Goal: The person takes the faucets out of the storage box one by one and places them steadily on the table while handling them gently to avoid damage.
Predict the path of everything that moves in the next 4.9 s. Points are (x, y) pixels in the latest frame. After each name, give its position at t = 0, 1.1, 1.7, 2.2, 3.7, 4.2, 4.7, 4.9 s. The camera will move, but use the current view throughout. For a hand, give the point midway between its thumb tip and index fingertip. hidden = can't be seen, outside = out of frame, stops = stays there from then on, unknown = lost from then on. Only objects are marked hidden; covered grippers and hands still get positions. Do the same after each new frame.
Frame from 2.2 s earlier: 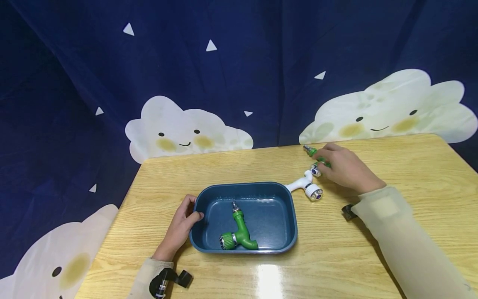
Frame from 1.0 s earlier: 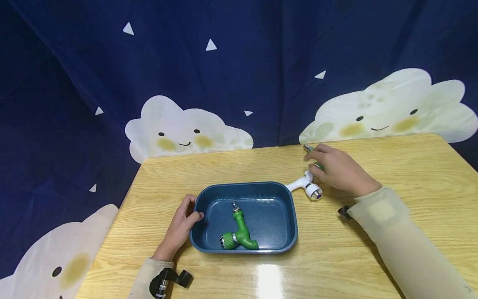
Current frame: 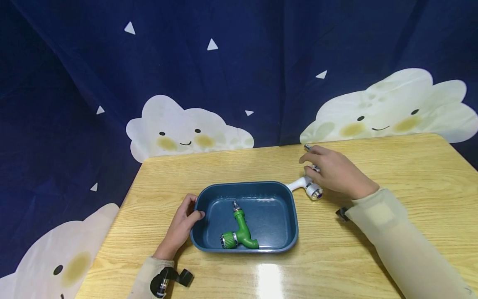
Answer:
right hand: (305, 165) (302, 167) (300, 168) (299, 169) (293, 173) (289, 177) (281, 187) (277, 192)

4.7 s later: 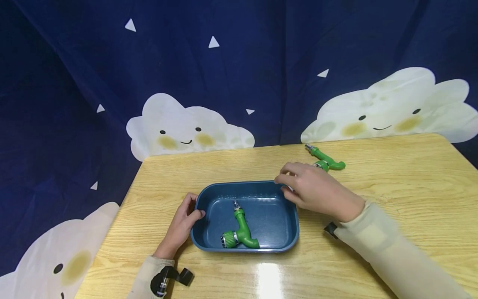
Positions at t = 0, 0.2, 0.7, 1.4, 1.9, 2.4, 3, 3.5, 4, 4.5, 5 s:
right hand: (282, 186) (277, 190) (272, 198) (267, 206) (264, 211) (263, 213) (262, 216) (260, 218) (256, 218) (255, 221) (253, 222)

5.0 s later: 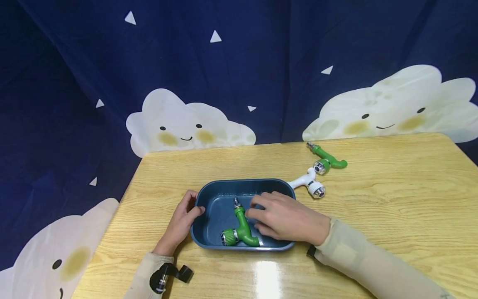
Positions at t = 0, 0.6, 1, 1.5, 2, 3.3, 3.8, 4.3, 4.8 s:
right hand: (254, 220) (253, 224) (251, 229) (246, 232) (240, 236) (243, 236) stops

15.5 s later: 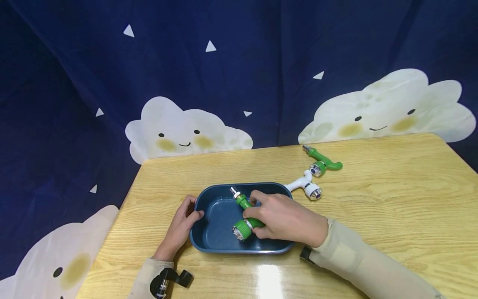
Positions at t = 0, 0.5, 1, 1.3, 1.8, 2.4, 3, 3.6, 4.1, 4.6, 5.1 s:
green plastic faucet: (250, 215) (250, 215) (251, 214) (251, 214) (252, 213) (252, 212) (253, 210) (255, 208) (257, 205) (258, 204) (260, 201)
right hand: (250, 224) (251, 223) (252, 222) (251, 221) (252, 221) (252, 220) (254, 218) (255, 216) (257, 213) (258, 211) (260, 209)

